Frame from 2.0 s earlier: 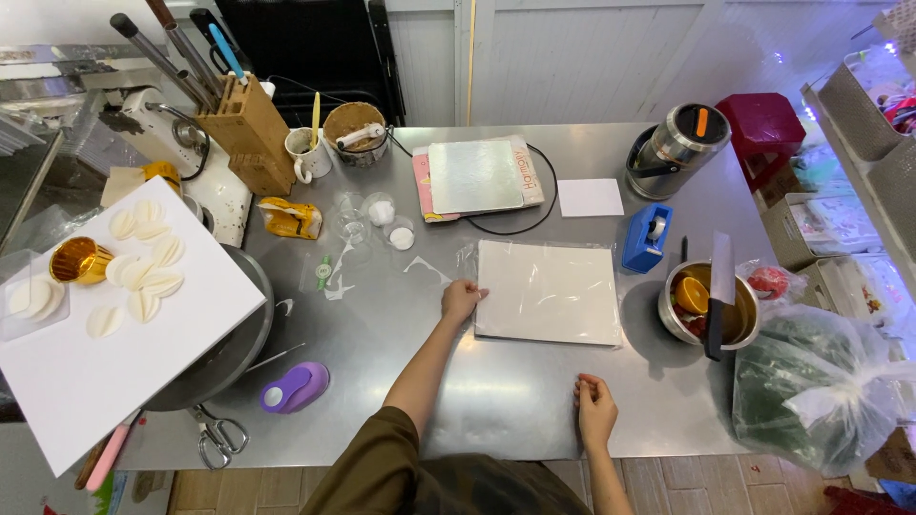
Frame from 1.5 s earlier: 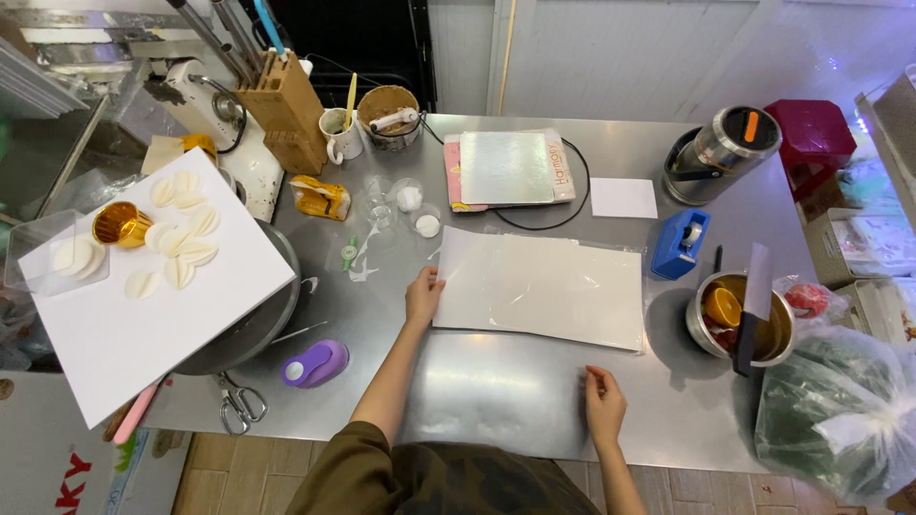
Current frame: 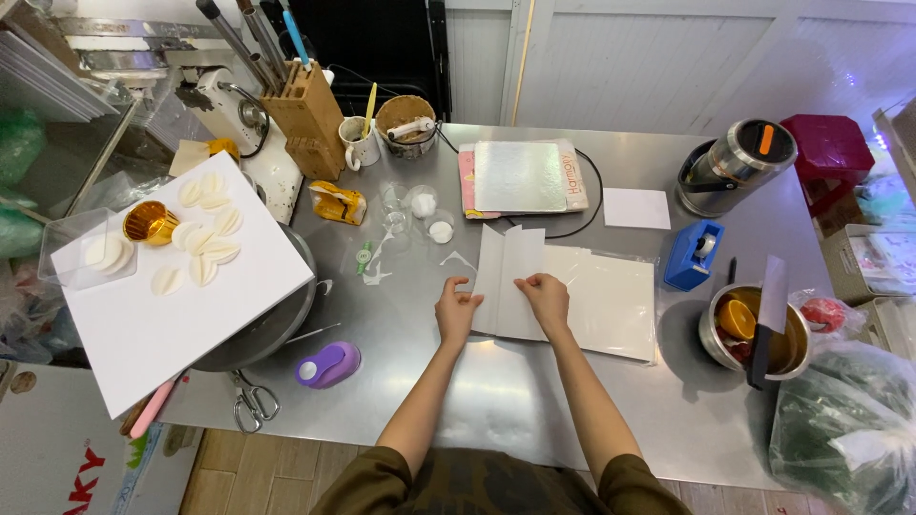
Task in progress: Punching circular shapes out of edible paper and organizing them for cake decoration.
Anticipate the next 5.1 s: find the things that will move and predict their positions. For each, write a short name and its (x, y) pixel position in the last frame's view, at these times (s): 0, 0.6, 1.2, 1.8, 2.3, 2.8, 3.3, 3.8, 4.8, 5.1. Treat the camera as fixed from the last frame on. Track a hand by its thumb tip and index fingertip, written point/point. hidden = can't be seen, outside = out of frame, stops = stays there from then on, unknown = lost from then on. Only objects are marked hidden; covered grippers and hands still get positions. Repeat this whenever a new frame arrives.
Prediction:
thin stack of white wafer paper sheets: (518, 283) (521, 283) (512, 282) (488, 275) (479, 314) (471, 328) (491, 339) (524, 332) (546, 330) (546, 330)
left hand: (479, 294)/(465, 281) (499, 300)/(500, 284) (517, 303)/(481, 272) (445, 300)/(467, 290) (435, 319)/(429, 313) (433, 328)/(420, 318) (440, 326)/(426, 295) (481, 337)/(453, 291) (526, 372)/(503, 312) (526, 374)/(503, 315)
right hand: (516, 281)/(526, 289) (500, 269)/(510, 276) (506, 271)/(506, 268) (521, 285)/(517, 255) (516, 314)/(509, 305) (499, 331)/(497, 326) (528, 322)/(535, 308) (554, 323)/(614, 292) (524, 353)/(537, 334) (523, 353)/(539, 335)

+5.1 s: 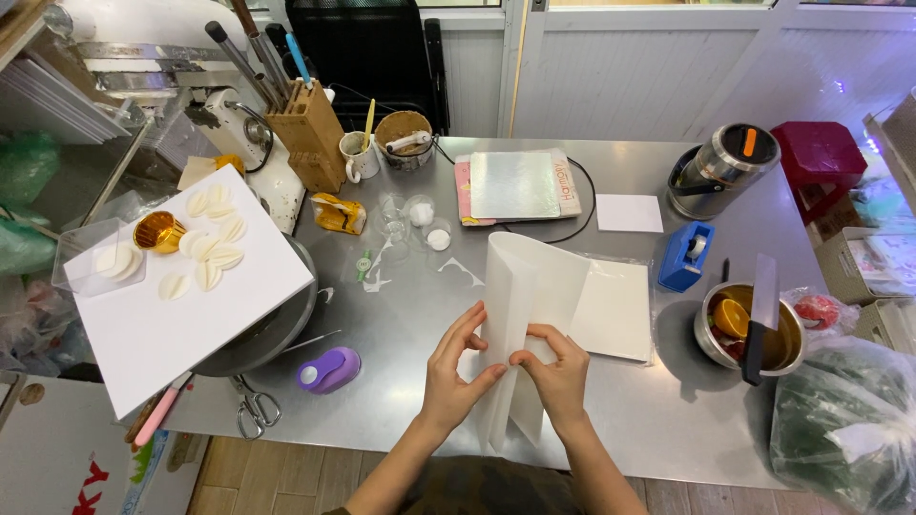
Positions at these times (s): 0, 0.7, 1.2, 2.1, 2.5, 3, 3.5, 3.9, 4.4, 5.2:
thin stack of white wafer paper sheets: (527, 326) (527, 331) (522, 331) (508, 336) (498, 338) (506, 335) (501, 337) (501, 334) (498, 330) (475, 341)
left hand: (507, 368)/(485, 312) (505, 370)/(485, 315) (494, 363)/(480, 313) (503, 368)/(468, 305) (444, 322)/(442, 325) (496, 359)/(466, 299) (446, 320)/(447, 321) (442, 316)/(434, 304) (440, 327)/(435, 324) (423, 340)/(425, 329)
right hand: (505, 349)/(522, 333) (506, 354)/(519, 333) (510, 344)/(517, 330) (529, 326)/(523, 336) (535, 324)/(528, 330) (529, 325)/(522, 335) (535, 326)/(531, 327) (528, 328)/(524, 334) (530, 329)/(546, 303) (507, 351)/(507, 343)

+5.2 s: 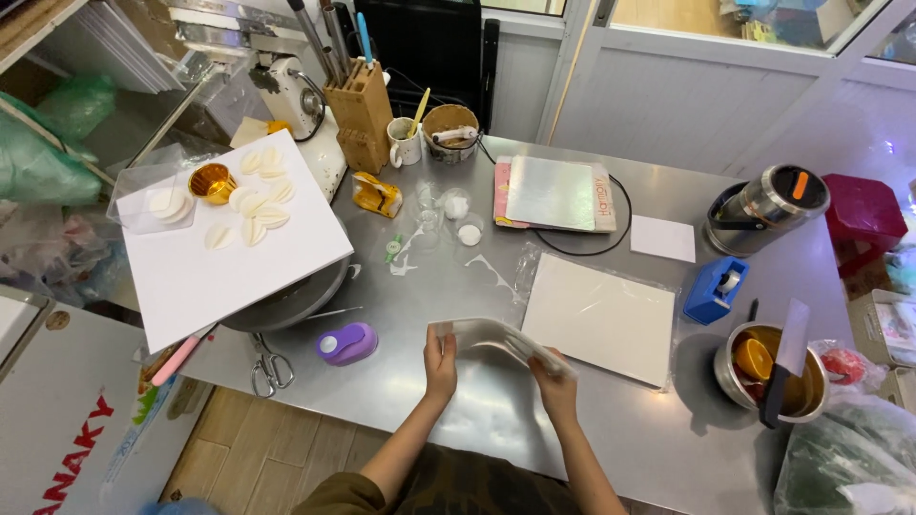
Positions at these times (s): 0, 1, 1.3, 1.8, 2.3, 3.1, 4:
thin stack of white wafer paper sheets: (501, 343) (443, 358) (443, 368) (437, 375) (437, 362) (434, 352) (448, 348)
left hand: (450, 334)/(453, 323) (393, 332)/(399, 328) (386, 337)/(396, 334) (389, 334)/(402, 326) (385, 327)/(388, 324) (376, 327)/(385, 325) (398, 325)/(401, 316)
right hand: (530, 358)/(531, 351) (482, 373)/(491, 363) (476, 382)/(481, 377) (462, 379)/(471, 376) (459, 382)/(468, 373) (467, 367)/(473, 359) (471, 363)/(479, 364)

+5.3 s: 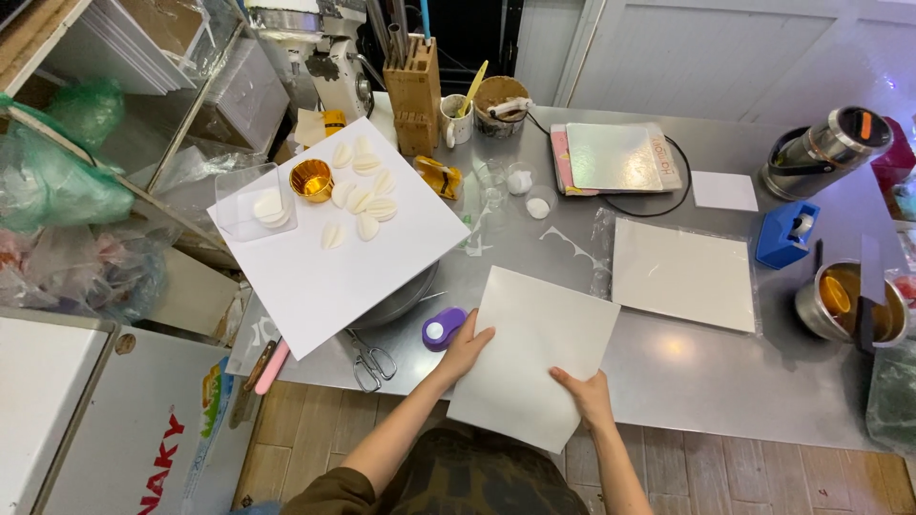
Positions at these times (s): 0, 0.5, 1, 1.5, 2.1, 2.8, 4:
thin stack of white wafer paper sheets: (532, 356) (533, 369) (554, 365) (572, 356) (580, 349) (577, 345) (553, 360)
purple circle craft punch: (444, 329) (450, 321) (494, 312) (510, 304) stops
left hand: (493, 329)/(491, 313) (448, 301)/(444, 299) (504, 295)/(498, 294) (519, 286)/(516, 279) (521, 283)/(518, 275) (522, 282)/(519, 271) (513, 270)/(499, 269)
right hand: (552, 370)/(557, 367) (554, 358)/(560, 355) (575, 359)/(583, 358) (593, 347)/(599, 347) (603, 338)/(608, 337) (598, 333)/(601, 330) (569, 355)/(571, 351)

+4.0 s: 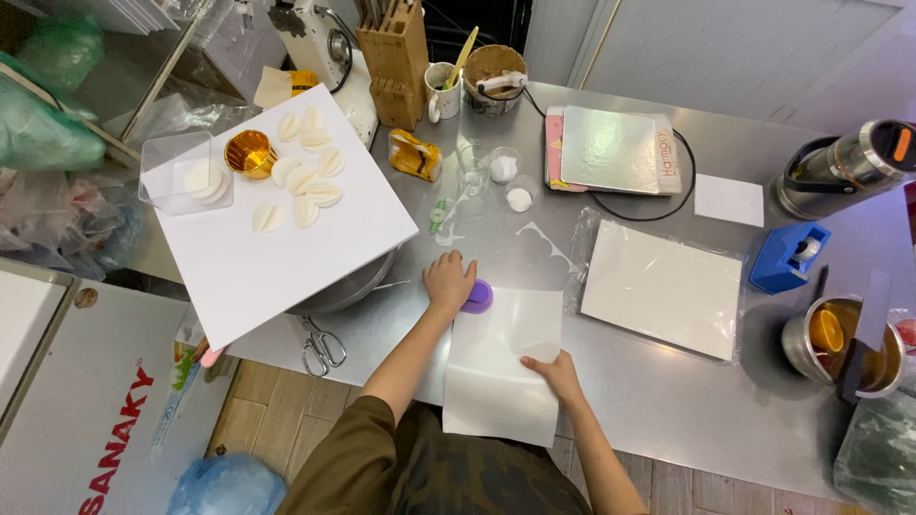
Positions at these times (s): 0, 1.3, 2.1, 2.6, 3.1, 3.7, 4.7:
thin stack of white wafer paper sheets: (505, 362) (496, 354) (503, 345) (522, 351) (500, 340) stops
left hand: (474, 262)/(460, 260) (465, 252)/(463, 267) (480, 251)/(465, 239) (479, 251)/(466, 241) (476, 249)/(464, 238) (468, 249)/(459, 235) (461, 263)/(464, 250)
right hand: (521, 359)/(527, 354) (513, 348)/(520, 344) (520, 338)/(527, 335) (543, 352)/(552, 351) (518, 333)/(525, 328) stops

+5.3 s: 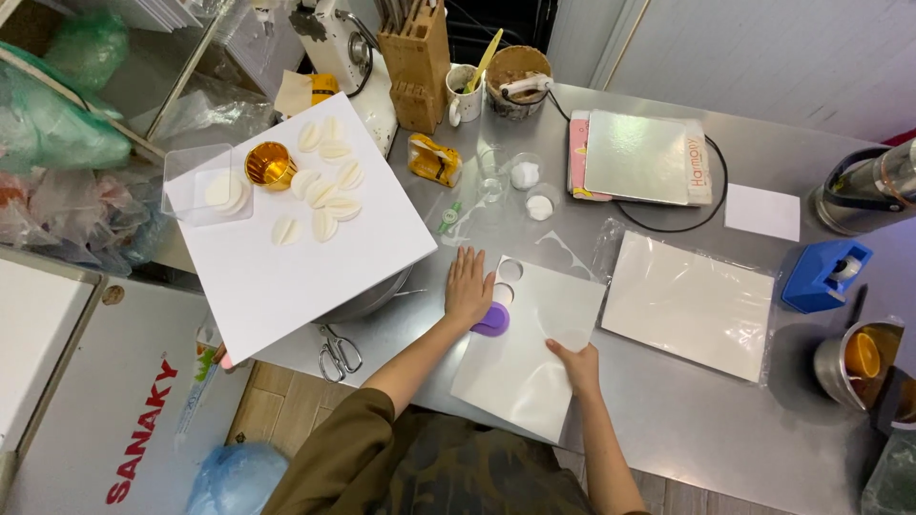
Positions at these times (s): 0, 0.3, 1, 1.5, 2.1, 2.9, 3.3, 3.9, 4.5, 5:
thin stack of white wafer paper sheets: (528, 346) (527, 342) (524, 345) (523, 344) (527, 330) (526, 332) (529, 328) stops
purple circle craft punch: (487, 318) (486, 317) (486, 317) (483, 321) (479, 325) (482, 326) (478, 341) stops
left hand: (493, 275)/(480, 250) (493, 273)/(479, 250) (482, 281)/(485, 262) (490, 285)/(477, 257) (485, 286)/(477, 262) (482, 290)/(479, 263) (489, 301)/(477, 272) (489, 299)/(479, 275) stops
right hand: (548, 342)/(555, 340) (544, 337)/(550, 333) (541, 338)/(549, 335) (542, 338)/(550, 334) (543, 327)/(552, 323) (544, 326)/(554, 322) (546, 325)/(556, 324) (550, 320)/(561, 319) stops

